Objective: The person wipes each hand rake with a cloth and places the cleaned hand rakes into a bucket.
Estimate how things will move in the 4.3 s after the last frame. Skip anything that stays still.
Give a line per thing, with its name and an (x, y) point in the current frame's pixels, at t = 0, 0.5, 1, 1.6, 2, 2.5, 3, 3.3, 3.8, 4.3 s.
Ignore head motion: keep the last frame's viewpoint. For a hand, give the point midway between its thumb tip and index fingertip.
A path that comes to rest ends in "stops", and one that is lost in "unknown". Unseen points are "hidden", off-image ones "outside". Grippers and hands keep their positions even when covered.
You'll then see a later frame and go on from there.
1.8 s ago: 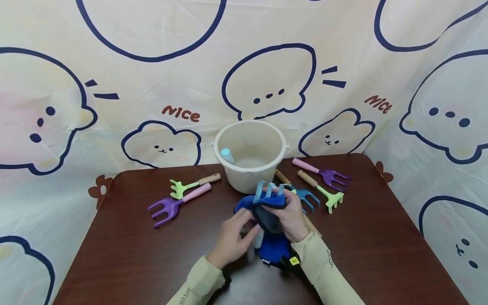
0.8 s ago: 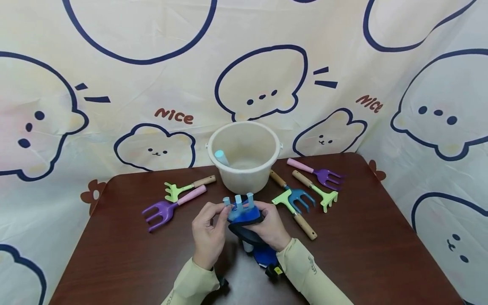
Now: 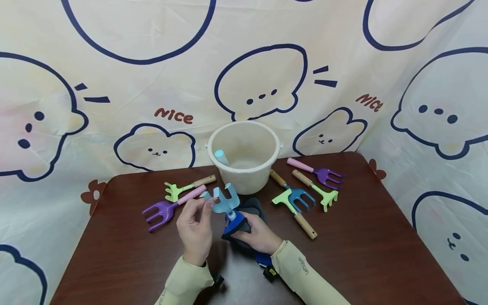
light blue hand rake: (230, 211) (207, 201) (195, 194) (188, 160) (204, 137) (220, 148) (235, 152) stops
left hand: (208, 200) (179, 193) (167, 191) (165, 164) (184, 140) (206, 146) (206, 149) (204, 154) (178, 199) (171, 199)

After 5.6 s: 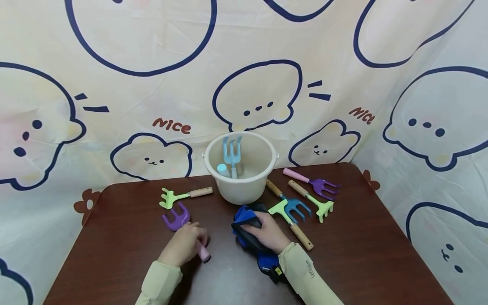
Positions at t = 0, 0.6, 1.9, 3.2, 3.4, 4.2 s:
purple hand rake with pink handle: (187, 230) (196, 228) (235, 218) (231, 215) stops
left hand: (193, 244) (193, 231) (224, 230) (225, 227) stops
right hand: (235, 224) (239, 216) (244, 206) (244, 208) (245, 208) (252, 206)

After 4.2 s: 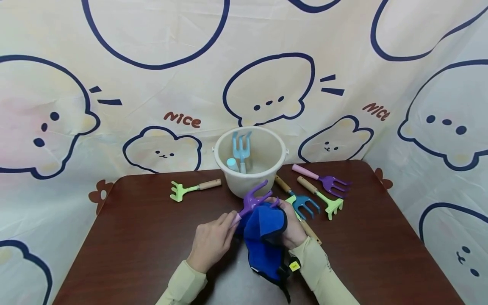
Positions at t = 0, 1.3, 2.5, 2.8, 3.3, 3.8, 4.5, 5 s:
blue and gray cloth: (265, 237) hidden (279, 225) (263, 230) (266, 230) (269, 228) (276, 224) (292, 214)

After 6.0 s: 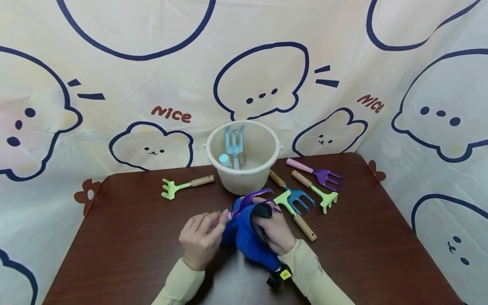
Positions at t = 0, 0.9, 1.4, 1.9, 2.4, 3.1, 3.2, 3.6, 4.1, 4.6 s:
purple hand rake with pink handle: (236, 212) (228, 206) (225, 203) (218, 197) (245, 207) (242, 217) (241, 216) (236, 217) (233, 215) (229, 214)
blue and gray cloth: (252, 233) (260, 233) (265, 223) (268, 211) (252, 228) (247, 232) (247, 232) (242, 233) (236, 236) (236, 236)
left hand: (221, 215) (210, 209) (210, 206) (204, 204) (234, 223) (226, 211) (225, 211) (218, 210) (214, 208) (209, 205)
right hand: (246, 208) (253, 201) (260, 191) (277, 179) (242, 206) (234, 213) (233, 212) (227, 215) (222, 222) (223, 226)

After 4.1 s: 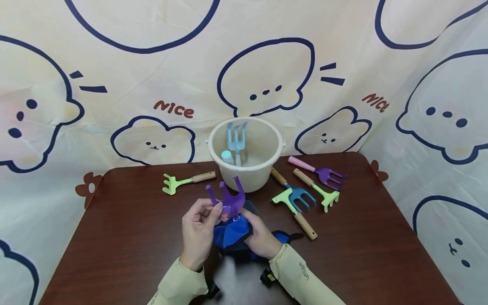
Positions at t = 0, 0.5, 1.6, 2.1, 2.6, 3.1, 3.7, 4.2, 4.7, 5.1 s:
purple hand rake with pink handle: (235, 213) (231, 211) (170, 183) (163, 152) (210, 141) (213, 140) (226, 146) stops
left hand: (216, 205) (210, 202) (145, 187) (142, 161) (199, 143) (198, 142) (207, 142) (197, 145) (199, 172) (201, 184)
right hand: (224, 219) (224, 223) (235, 222) (234, 224) (232, 226) stops

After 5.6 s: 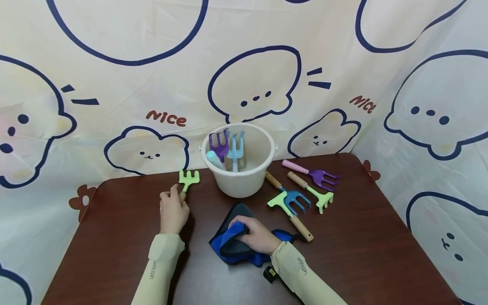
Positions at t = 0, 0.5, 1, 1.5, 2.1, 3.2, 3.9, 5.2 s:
green hand rake with wooden handle: (184, 191) (161, 178) (237, 212) (238, 212) (240, 212) (242, 213) (239, 210) (233, 207)
blue and gray cloth: (236, 236) (236, 237) (250, 227) (250, 227) (251, 227) (253, 230) (256, 228) (260, 228)
left hand: (176, 194) (155, 190) (225, 222) (230, 223) (230, 222) (231, 223) (227, 219) (217, 215)
right hand: (226, 232) (223, 229) (245, 196) (248, 195) (247, 198) (253, 198) (254, 196) (261, 200)

